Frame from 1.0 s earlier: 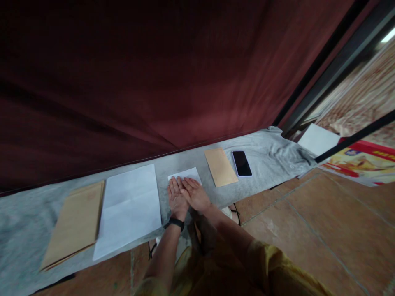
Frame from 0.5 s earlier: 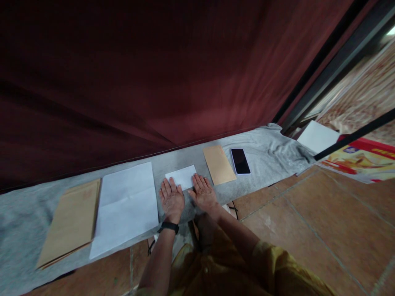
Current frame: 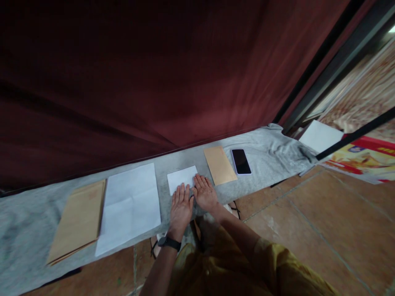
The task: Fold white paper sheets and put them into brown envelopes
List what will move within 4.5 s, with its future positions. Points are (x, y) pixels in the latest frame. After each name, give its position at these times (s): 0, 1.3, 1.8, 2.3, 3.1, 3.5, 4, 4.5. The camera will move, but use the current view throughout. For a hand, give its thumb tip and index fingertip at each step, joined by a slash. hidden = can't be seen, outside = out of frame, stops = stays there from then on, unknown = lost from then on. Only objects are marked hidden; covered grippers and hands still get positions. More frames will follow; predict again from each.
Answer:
left hand: (191, 198)/(189, 186) (190, 198)/(181, 184) (175, 185)/(181, 180) (175, 192)/(173, 189) (185, 194)/(187, 186) (186, 195)/(182, 184) (186, 193)/(182, 183) (185, 195)/(179, 183)
right hand: (193, 188)/(193, 178) (190, 174)/(188, 176) (199, 180)/(198, 175) (202, 183)/(202, 176) (190, 195)/(188, 187) (189, 189)/(189, 178) stops

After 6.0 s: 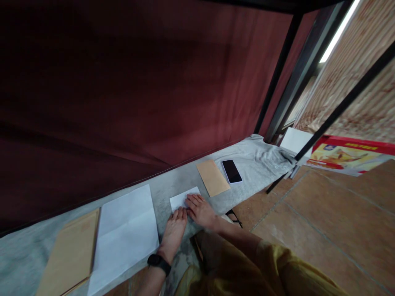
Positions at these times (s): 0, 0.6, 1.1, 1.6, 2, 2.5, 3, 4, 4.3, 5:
folded white paper: (185, 200) (186, 201) (185, 202) (185, 201) (185, 203) (183, 206) (185, 204) (188, 202) (188, 202) (190, 209)
left hand: (178, 220)/(185, 211) (176, 221)/(182, 208) (174, 222)/(182, 209) (182, 206)/(182, 198) (183, 207)/(174, 198) (177, 220)/(170, 208) (185, 226)/(181, 213) (189, 229)/(179, 218) (189, 229)/(180, 217) (189, 224)/(181, 215)
right hand: (187, 212)/(186, 201) (192, 211)/(188, 204) (193, 212)/(189, 203) (187, 205)/(186, 194) (188, 207)/(187, 194) (186, 212)/(188, 195) (186, 211)/(188, 195) (174, 218)/(171, 212) (177, 207)/(174, 199) (192, 200)/(189, 197)

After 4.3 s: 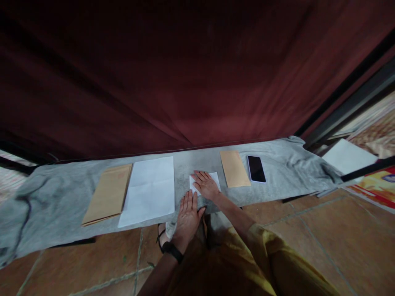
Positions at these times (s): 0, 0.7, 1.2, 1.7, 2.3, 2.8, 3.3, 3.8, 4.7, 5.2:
left hand: (202, 208)/(196, 194) (203, 204)/(197, 193) (202, 197)/(204, 186) (193, 186)/(190, 186) (191, 187)/(185, 181) (191, 189)/(184, 183) (206, 199)/(204, 189) (201, 195)/(200, 188) (205, 189)/(202, 178) (191, 184)/(184, 172)
right hand: (195, 185)/(193, 177) (209, 183)/(207, 180) (209, 171)/(206, 172) (209, 185)/(210, 187) (205, 194)/(202, 184) (206, 202)/(203, 189) (210, 201)/(205, 189) (209, 199)/(206, 188) (209, 189)/(208, 179) (210, 186)/(208, 177)

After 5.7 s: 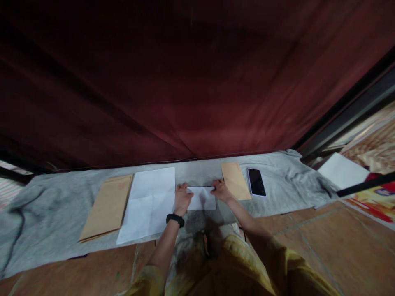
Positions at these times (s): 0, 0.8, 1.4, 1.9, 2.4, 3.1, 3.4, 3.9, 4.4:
folded white paper: (201, 197) (204, 194) (203, 202) (208, 189) (207, 188) (209, 207) (206, 194) stops
left hand: (191, 194)/(190, 188) (194, 203)/(199, 200) (193, 211)/(201, 205) (193, 190)/(184, 184) (200, 192)/(195, 188) (204, 200)/(207, 198) (189, 191)/(189, 184) (206, 214)/(202, 201) (202, 204)/(200, 193)
right hand: (214, 190)/(211, 187) (216, 199)/(210, 197) (221, 210)/(212, 202) (217, 193)/(215, 198) (217, 192)/(215, 195) (225, 193)/(223, 192) (217, 192)/(217, 195) (216, 196)/(213, 195) (213, 196)/(212, 185)

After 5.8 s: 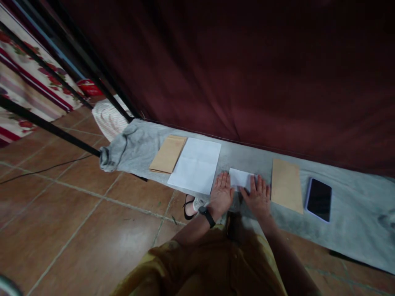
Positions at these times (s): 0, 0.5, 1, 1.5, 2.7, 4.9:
brown envelope: (168, 154) (167, 153) (163, 152) (157, 150) (204, 175) (225, 234)
left hand: (231, 186)/(228, 173) (165, 165)/(155, 161) unknown
right hand: (242, 188)/(252, 177) (242, 189)/(245, 178) (241, 189)/(245, 178) (241, 189)/(245, 178) (222, 184)/(219, 185) unknown

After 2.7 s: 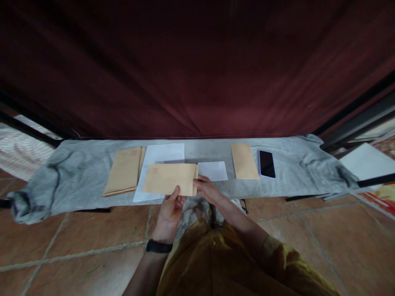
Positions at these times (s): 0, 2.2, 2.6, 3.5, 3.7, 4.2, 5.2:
brown envelope: (170, 179) (202, 225) (175, 195) (162, 180) stops
left hand: (180, 187)/(175, 186) (203, 239)/(217, 214) (175, 206)/(187, 181) (165, 192)/(170, 166) (176, 187)/(176, 164) (212, 189)/(208, 175) (181, 189)/(175, 166)

